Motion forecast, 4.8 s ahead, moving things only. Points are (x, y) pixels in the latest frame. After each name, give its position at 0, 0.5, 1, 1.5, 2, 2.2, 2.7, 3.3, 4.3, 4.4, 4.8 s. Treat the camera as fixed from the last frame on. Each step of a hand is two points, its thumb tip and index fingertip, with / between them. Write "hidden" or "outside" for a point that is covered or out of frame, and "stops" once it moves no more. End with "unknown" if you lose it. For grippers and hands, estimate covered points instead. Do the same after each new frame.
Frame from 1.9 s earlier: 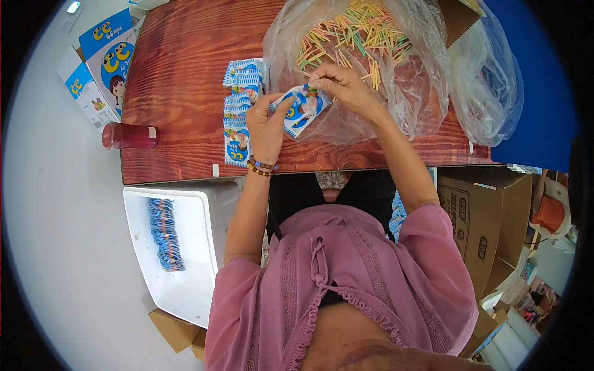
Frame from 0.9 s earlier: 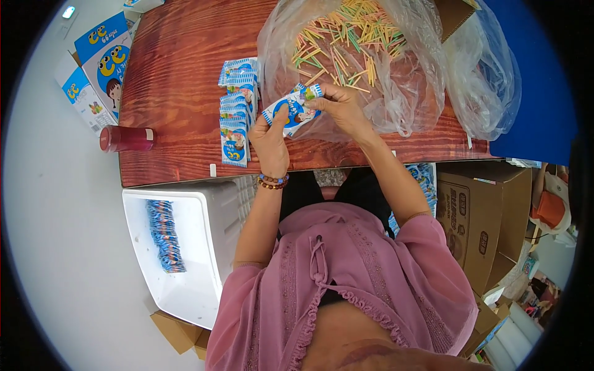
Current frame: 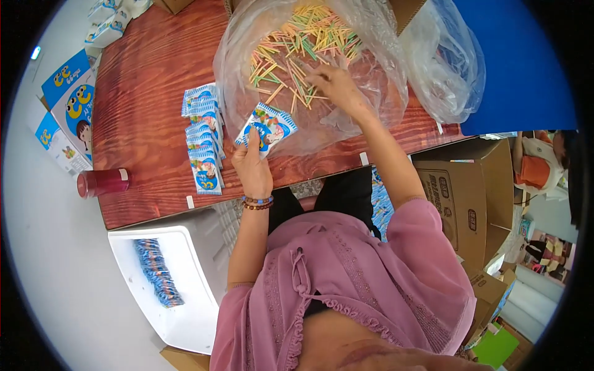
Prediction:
bunch of colorful candy sticks: hidden hidden hidden hidden hidden hidden hidden (336, 40) (338, 38) (342, 36) (316, 67)
left hand: (252, 133)/(258, 130) (255, 135)/(260, 130) (254, 140)/(258, 137) (256, 142)/(260, 138) (258, 142)/(260, 138) (257, 143)/(259, 137) (258, 143)/(260, 137) (259, 143)/(261, 137) (259, 143)/(261, 136) (259, 143)/(262, 137) (246, 133)/(256, 128)
right hand: (309, 86)/(310, 87) (311, 79)/(327, 61) (330, 52)/(332, 45) (322, 38)/(336, 37) (318, 41)/(335, 34) (324, 46)/(334, 39) (336, 42)/(334, 40) (328, 41)/(325, 40) (328, 35)/(322, 31) (334, 32)/(326, 31) (333, 47)/(312, 41)

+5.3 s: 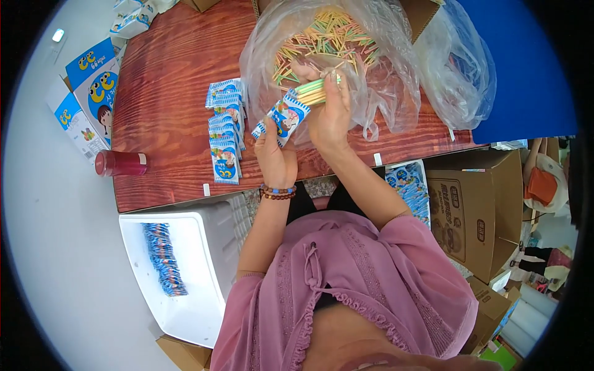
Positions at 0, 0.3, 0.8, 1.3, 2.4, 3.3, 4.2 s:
blue and white candy packet: (283, 117) (278, 116) (274, 105) (245, 140) (224, 166) stops
blue and white candy packet: (303, 136) (303, 136) (303, 136) (303, 136) (303, 136) (287, 103) (274, 119)
left hand: (268, 121)/(277, 115) (265, 118)/(275, 111) (253, 114)/(267, 97) (241, 149)/(236, 140) (239, 179)/(224, 171) (279, 130)/(260, 117) (258, 114)/(266, 115)
right hand: (332, 75)/(315, 71) (302, 91)/(287, 84) (292, 107)/(288, 90) (253, 133)/(253, 134) (287, 103)/(284, 100) (302, 82)/(299, 83) (306, 103)/(301, 100)

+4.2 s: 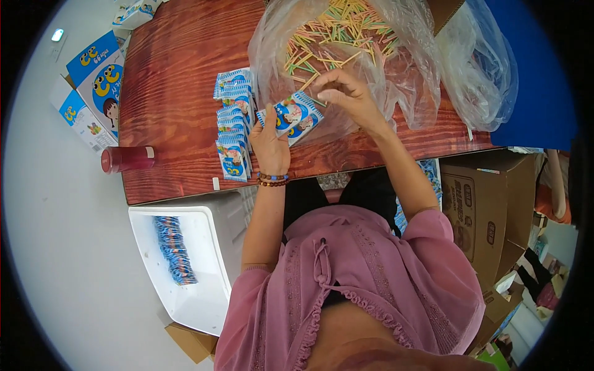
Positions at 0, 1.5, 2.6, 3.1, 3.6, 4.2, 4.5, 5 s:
blue and white candy packet: (286, 113) (285, 119) hidden (290, 117) (291, 114) (287, 115) (284, 114) (270, 116)
bunch of colorful candy sticks: hidden hidden (367, 35) (381, 29) (330, 78) (306, 96) hidden hidden
left hand: (269, 107)/(278, 108) (283, 120)/(289, 117) unknown
right hand: (321, 97)/(316, 93) (376, 19)/(375, 11) (360, 33)/(357, 28) (365, 29)/(361, 27) (332, 67)/(314, 57) (302, 95)/(291, 78) (300, 98)/(292, 75) (284, 120)/(283, 107)

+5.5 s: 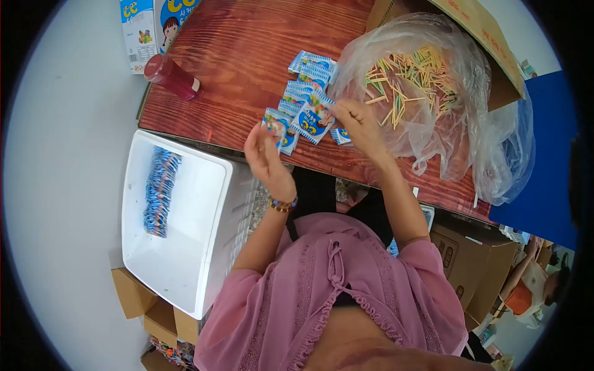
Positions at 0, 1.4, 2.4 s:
blue and white candy packet: (315, 117) (294, 115) (286, 118)
left hand: (273, 140)/(262, 126) (308, 123)/(275, 100) (308, 125)/(268, 103)
right hand: (333, 109)/(328, 115) (321, 84)/(320, 76) (299, 84)/(301, 79)

